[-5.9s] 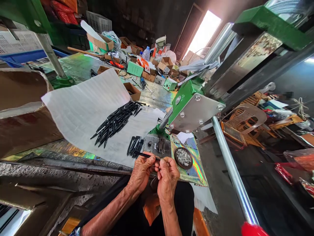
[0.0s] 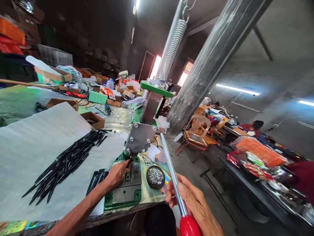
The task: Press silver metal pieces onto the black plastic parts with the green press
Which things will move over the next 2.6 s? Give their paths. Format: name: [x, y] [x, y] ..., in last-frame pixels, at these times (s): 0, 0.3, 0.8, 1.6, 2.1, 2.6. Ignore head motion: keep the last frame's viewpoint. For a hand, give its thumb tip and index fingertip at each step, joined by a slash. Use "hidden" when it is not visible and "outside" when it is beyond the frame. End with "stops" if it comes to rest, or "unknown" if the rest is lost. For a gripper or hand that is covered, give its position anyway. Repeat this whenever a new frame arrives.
steel press lever with red knob: [175, 184] [175, 187] [166, 182] [161, 176] [161, 169] [162, 170]
right hand: [183, 179]/[170, 176] [174, 196]/[165, 188] [161, 193]/[158, 192] [148, 189]/[151, 189] [149, 187]/[152, 186] [152, 191]/[152, 189]

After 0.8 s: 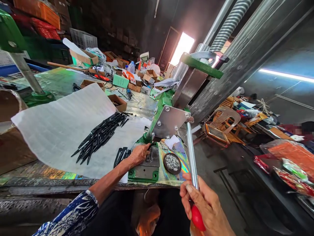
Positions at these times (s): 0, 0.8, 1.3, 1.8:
steel press lever with red knob: [194, 172] [184, 164] [183, 157] [184, 158]
right hand: [189, 182]/[183, 179] [171, 173]/[173, 174] [171, 171]/[172, 170] [172, 175]/[172, 173]

